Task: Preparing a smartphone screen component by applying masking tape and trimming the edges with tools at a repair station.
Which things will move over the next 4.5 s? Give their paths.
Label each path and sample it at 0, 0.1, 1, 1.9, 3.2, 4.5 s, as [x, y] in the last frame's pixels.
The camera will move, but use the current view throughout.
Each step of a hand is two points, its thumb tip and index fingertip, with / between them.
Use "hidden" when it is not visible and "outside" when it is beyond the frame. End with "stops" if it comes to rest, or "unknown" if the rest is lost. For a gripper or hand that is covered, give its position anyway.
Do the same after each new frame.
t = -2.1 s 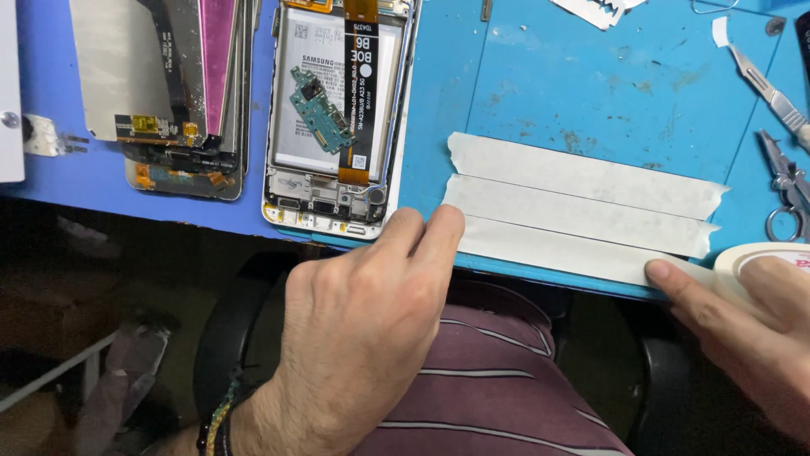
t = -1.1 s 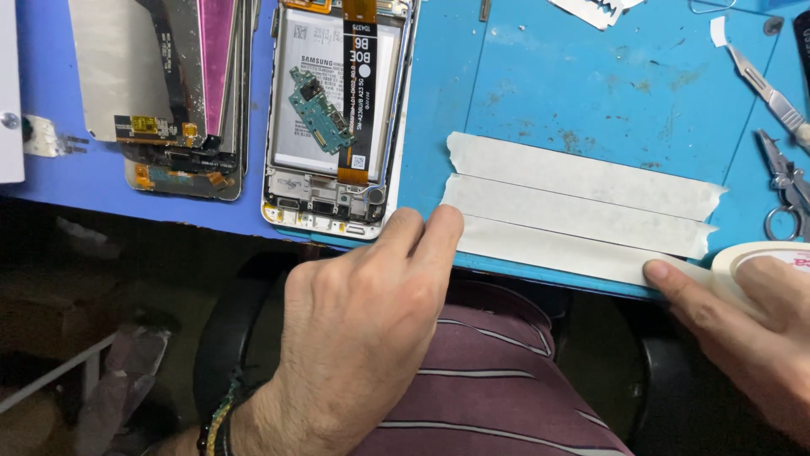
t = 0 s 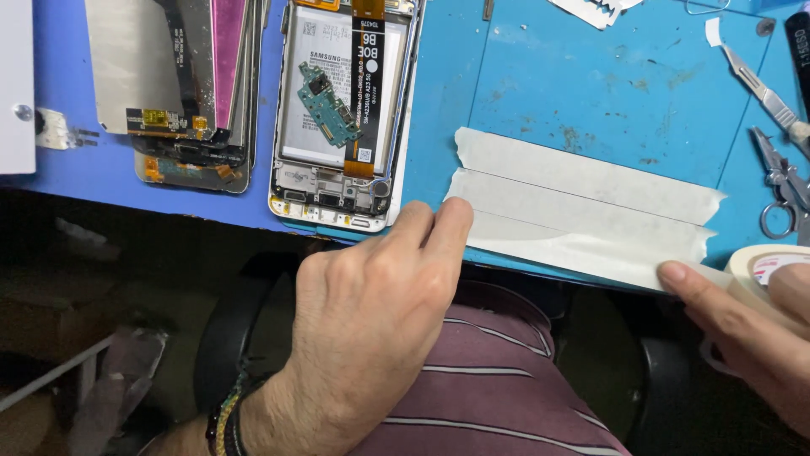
left hand: [418, 243]/[437, 209] [418, 243]/[438, 209] [429, 232]/[438, 237] [439, 216]/[433, 232] [576, 321]/[576, 221] [676, 340]/[722, 278]
right hand: [722, 328]/[669, 271] [709, 324]/[669, 260] [718, 312]/[662, 257] [705, 307]/[662, 260] [728, 304]/[715, 258] [737, 320]/[761, 301]

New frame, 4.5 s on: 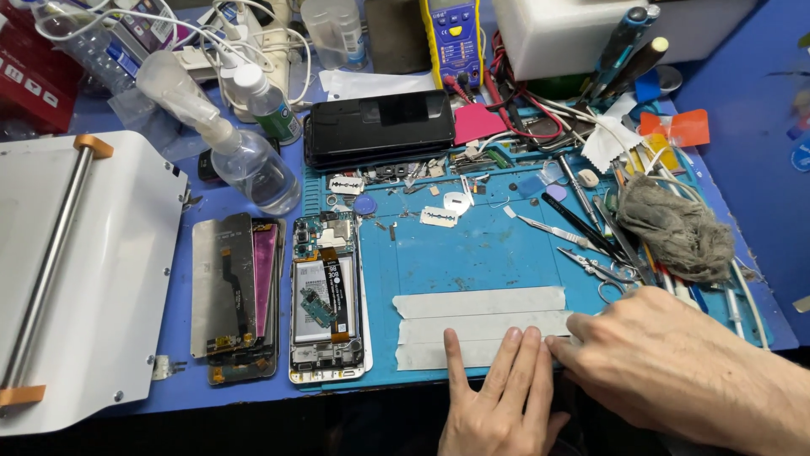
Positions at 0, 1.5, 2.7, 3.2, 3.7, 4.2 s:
masking tape roll: hidden [656, 319] [664, 309] [674, 312] [666, 417] outside
left hand: [566, 406]/[549, 346] [549, 391]/[529, 325] [541, 332]/[547, 321] [550, 325]/[553, 323] [544, 324]/[556, 321] outside/[632, 429]
right hand: [591, 374]/[594, 355] [597, 342]/[630, 350] [591, 343]/[621, 352] [601, 340]/[610, 342] [605, 449]/[582, 422] [737, 429]/[722, 376]

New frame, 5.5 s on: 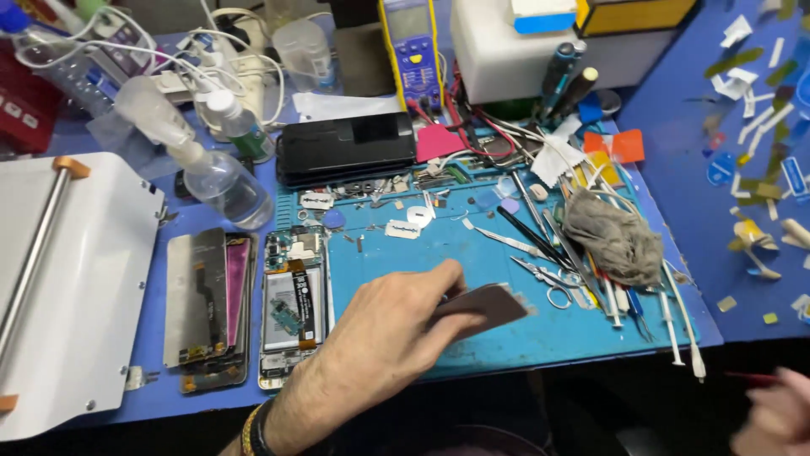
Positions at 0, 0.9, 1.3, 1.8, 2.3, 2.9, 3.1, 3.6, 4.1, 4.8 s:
tape-covered phone screen: [468, 308] [464, 337] [464, 341] [464, 342] [468, 369] [472, 377] [470, 378] [471, 377] [474, 380] [475, 383]
small metal scissors: [547, 279] [536, 286] [537, 296] [548, 301] [543, 293] [510, 302] [503, 301] [503, 299] [506, 301] [511, 305]
left hand: [477, 320]/[453, 305] [433, 288]/[439, 274] [432, 293]/[434, 274] [436, 294]/[440, 280] [441, 302]/[461, 276] [445, 306]/[456, 284] [441, 306]/[453, 281] [441, 309]/[448, 295] [441, 311]/[446, 301] [443, 316]/[446, 312]
right hand: [710, 384]/[721, 344] [577, 323]/[542, 282] [568, 314]/[550, 279] [530, 334]/[538, 289] [531, 326]/[532, 288] [506, 330]/[510, 297] [503, 324]/[502, 290] [501, 325]/[500, 289] [501, 331]/[502, 296] [509, 330]/[510, 302]

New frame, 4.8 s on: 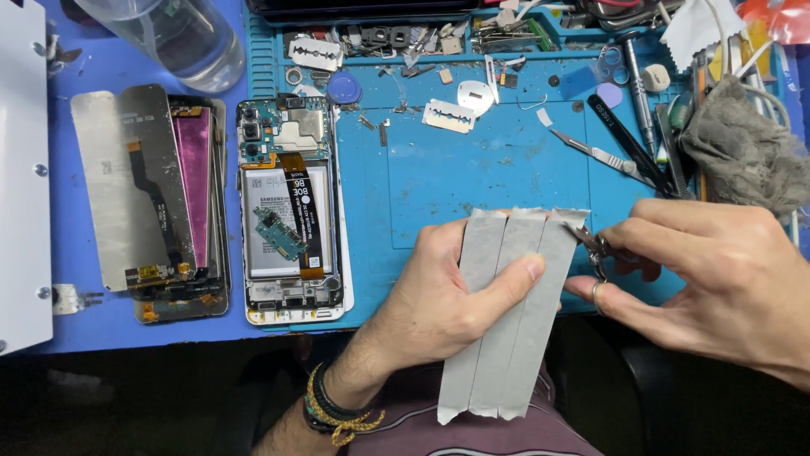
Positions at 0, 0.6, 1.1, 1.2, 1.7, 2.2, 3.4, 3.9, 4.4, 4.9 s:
tape-covered phone screen: [506, 315] [503, 330] [503, 328] [505, 326] [499, 332] [500, 335] [500, 338] stops
small metal scissors: [595, 250] [605, 265] [610, 262] [603, 258] [612, 260] [606, 266] [594, 268] [588, 268] [587, 261] [575, 263]
left hand: [529, 273]/[527, 264] [535, 294]/[543, 271] [534, 293]/[540, 274] [533, 289]/[538, 270] [536, 295]/[537, 277] [541, 298]/[547, 268] [542, 307]/[546, 296] [539, 306]/[538, 301] [536, 305]/[540, 298] [537, 309]/[541, 307]
right hand: [593, 286]/[605, 253] [614, 298]/[621, 253] [620, 307]/[628, 262] [611, 301]/[628, 261] [648, 289]/[634, 263] [632, 298]/[627, 251] [614, 305]/[619, 260] [608, 303]/[614, 259] [614, 291]/[610, 259] [593, 298]/[606, 256]

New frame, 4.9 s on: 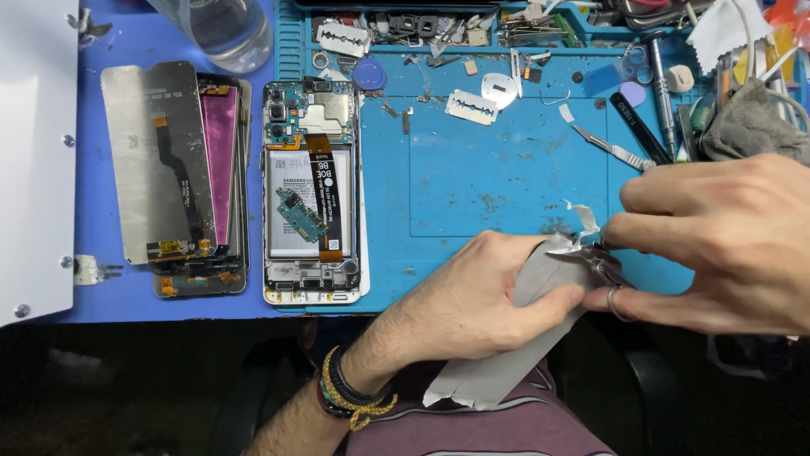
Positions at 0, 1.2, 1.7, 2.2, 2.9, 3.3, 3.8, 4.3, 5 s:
tape-covered phone screen: [519, 329] [505, 343] [503, 342] [503, 342] [502, 337] [529, 294] [547, 265] [527, 248] [527, 248]
small metal scissors: [595, 257] [590, 260] [607, 258] [609, 260] [623, 256] [686, 174] [617, 240] [610, 256] [660, 191]
masking tape scrap: [580, 225] [580, 225] [580, 225] [580, 225] [584, 247] [645, 163] [599, 239] [634, 285] hidden
left hand: [562, 298]/[565, 297] [557, 314]/[558, 305] [564, 322]/[551, 313] [574, 326]/[534, 318] [571, 323]/[544, 307] [564, 248]/[562, 236] [579, 254]/[580, 156] [592, 269]/[593, 267] [514, 233]/[542, 196]
right hand: [612, 293]/[628, 251] [621, 302]/[632, 260] [640, 295]/[652, 261] [646, 297]/[650, 255] [657, 279]/[662, 260] [676, 222]/[703, 195] [632, 263]/[643, 239] [651, 265]/[630, 231] [685, 252]/[640, 175]

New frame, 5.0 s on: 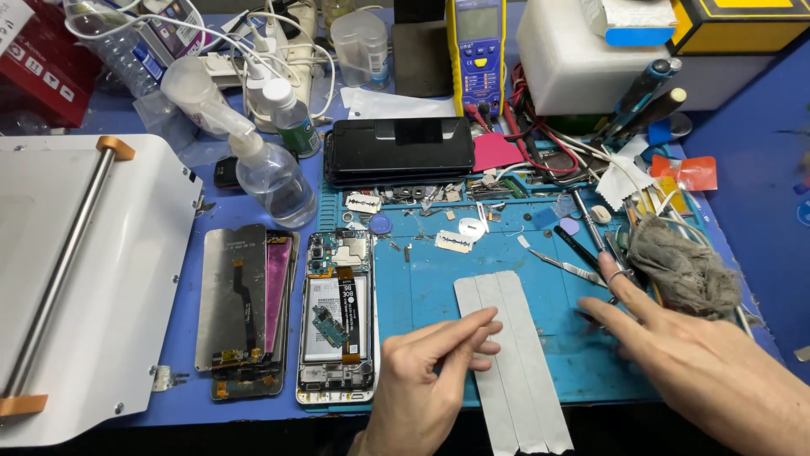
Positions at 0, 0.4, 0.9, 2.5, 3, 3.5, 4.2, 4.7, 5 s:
tape-covered phone screen: [511, 364] [511, 364] [511, 364] [511, 364] [511, 364] [511, 364] [564, 388] outside [589, 409]
small metal scissors: [607, 310] [602, 352] stops
left hand: [482, 343]/[497, 314] [535, 352]/[534, 339] [540, 354]/[541, 332] [494, 365]/[497, 358] [481, 373]/[485, 368] [471, 421]/[502, 446] outside outside/[486, 355] outside/[474, 407]
right hand: [654, 363]/[590, 300] [570, 361]/[553, 329] [542, 354]/[524, 333] unknown

